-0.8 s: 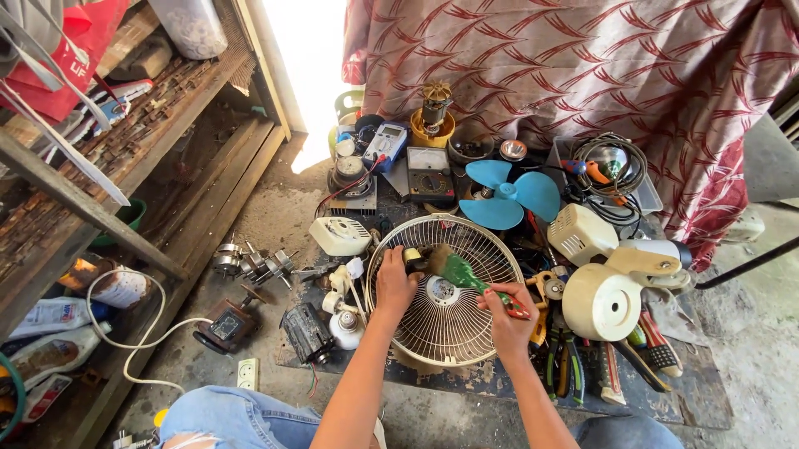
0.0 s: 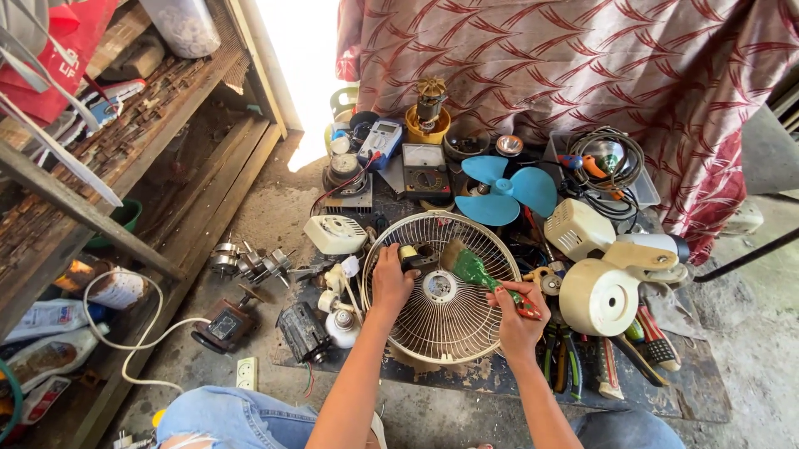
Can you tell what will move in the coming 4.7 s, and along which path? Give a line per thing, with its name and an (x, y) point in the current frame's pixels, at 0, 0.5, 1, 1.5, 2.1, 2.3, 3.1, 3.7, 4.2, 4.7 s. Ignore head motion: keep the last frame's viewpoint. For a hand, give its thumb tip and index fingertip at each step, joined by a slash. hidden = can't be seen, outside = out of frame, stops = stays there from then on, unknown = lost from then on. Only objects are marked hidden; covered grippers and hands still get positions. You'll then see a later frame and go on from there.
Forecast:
green paintbrush with red-tipped handle: (478, 274) (480, 277) (463, 277) (458, 274) (453, 275) (481, 278) (471, 272) (475, 273) (479, 277) (464, 273)
right hand: (500, 289)/(502, 286) (502, 289)/(505, 287) (485, 292)/(487, 290) (482, 287)/(482, 285) (475, 290)/(476, 289) (494, 291)/(495, 287) (496, 286)/(496, 284) (498, 286)/(499, 283) (494, 289)/(494, 286) (486, 288)/(487, 286)

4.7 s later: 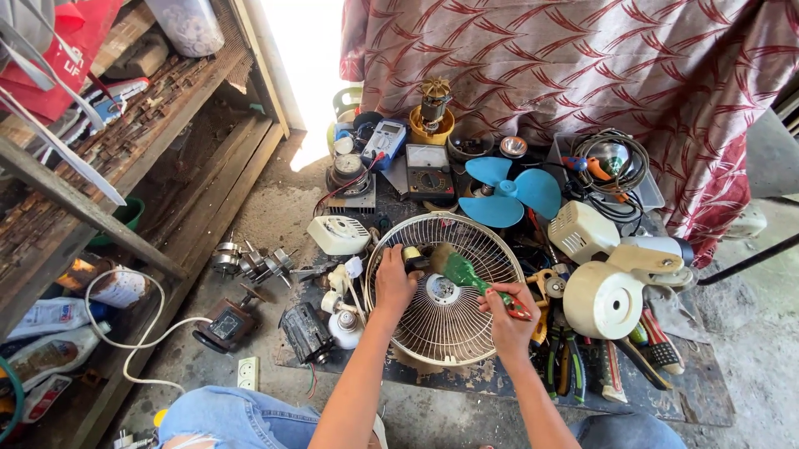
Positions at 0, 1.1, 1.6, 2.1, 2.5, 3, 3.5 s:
green paintbrush with red-tipped handle: (467, 274) (459, 266) (450, 264) (457, 262) (473, 262) (459, 256) (451, 258)
right hand: (490, 290)/(490, 288) (481, 279)/(483, 277) (468, 277)/(470, 276) (479, 275)/(481, 274) (486, 272)/(486, 268) (476, 268)/(477, 264) (465, 272)/(466, 268)

